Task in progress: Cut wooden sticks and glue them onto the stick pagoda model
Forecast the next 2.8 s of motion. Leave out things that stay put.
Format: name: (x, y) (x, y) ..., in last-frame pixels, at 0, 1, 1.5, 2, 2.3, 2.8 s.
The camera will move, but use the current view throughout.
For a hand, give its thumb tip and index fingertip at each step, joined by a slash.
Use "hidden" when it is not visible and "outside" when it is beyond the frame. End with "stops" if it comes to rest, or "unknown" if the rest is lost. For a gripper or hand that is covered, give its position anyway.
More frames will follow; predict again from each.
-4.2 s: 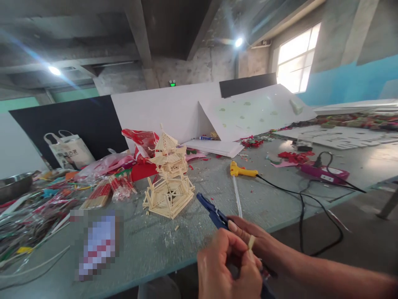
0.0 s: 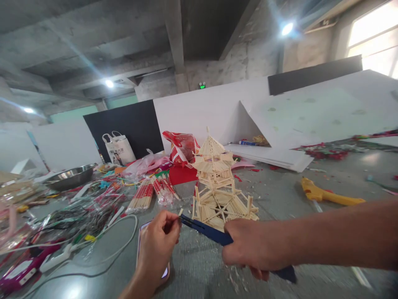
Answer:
blue cutting pliers: (218, 236) (211, 216) (211, 211) (208, 205) (198, 180) (188, 166)
thin wooden stick: (178, 217) (177, 203) (179, 198) hidden hidden hidden
left hand: (179, 220)/(179, 226) (179, 207)/(177, 215) (180, 199)/(179, 206) (182, 195)/(179, 202) (176, 178)/(174, 180) (170, 167)/(169, 166)
right hand: (234, 260)/(237, 257) (217, 238)/(227, 242) (215, 229)/(224, 231) (215, 222)/(218, 220) (200, 192)/(207, 191) (185, 174)/(193, 174)

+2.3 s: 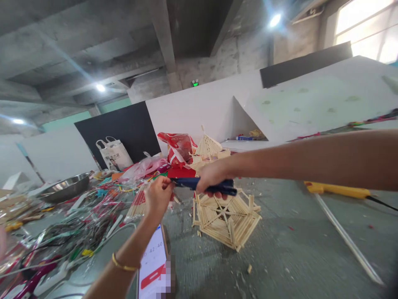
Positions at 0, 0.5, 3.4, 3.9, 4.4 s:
blue cutting pliers: (195, 184) (184, 168) hidden (184, 156) hidden
left hand: (172, 183)/(171, 184) (167, 171)/(166, 170) (174, 187)/(174, 186) (174, 188)/(172, 186) (178, 194)/(176, 191)
right hand: (198, 196)/(205, 195) (182, 177)/(190, 176) unknown

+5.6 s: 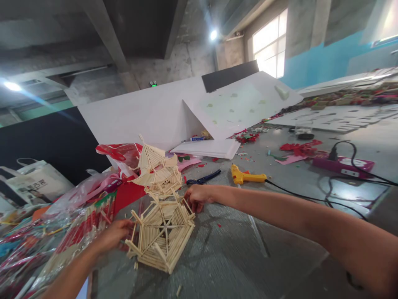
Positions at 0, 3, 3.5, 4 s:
hexagonal stick pagoda base: (164, 231) (180, 238) stops

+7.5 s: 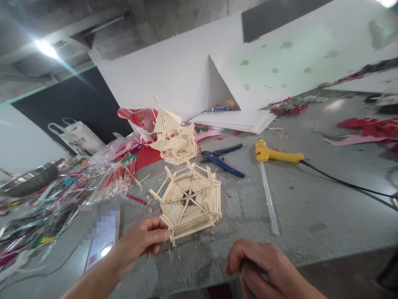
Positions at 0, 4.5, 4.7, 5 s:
blue cutting pliers: (216, 157) (192, 290) stops
left hand: (172, 232)/(169, 237) outside unknown

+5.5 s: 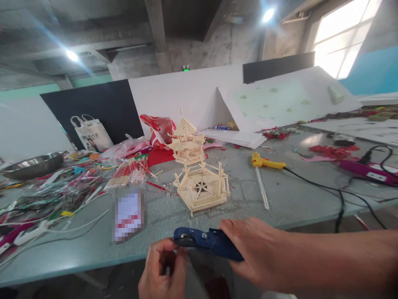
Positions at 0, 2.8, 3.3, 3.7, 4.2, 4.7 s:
blue cutting pliers: (211, 240) (212, 245) (211, 246) (211, 246) (214, 228) (248, 157)
thin wooden stick: hidden hidden hidden hidden (179, 243) (181, 218)
right hand: (236, 257)/(229, 248) (252, 267)/(244, 269) unknown

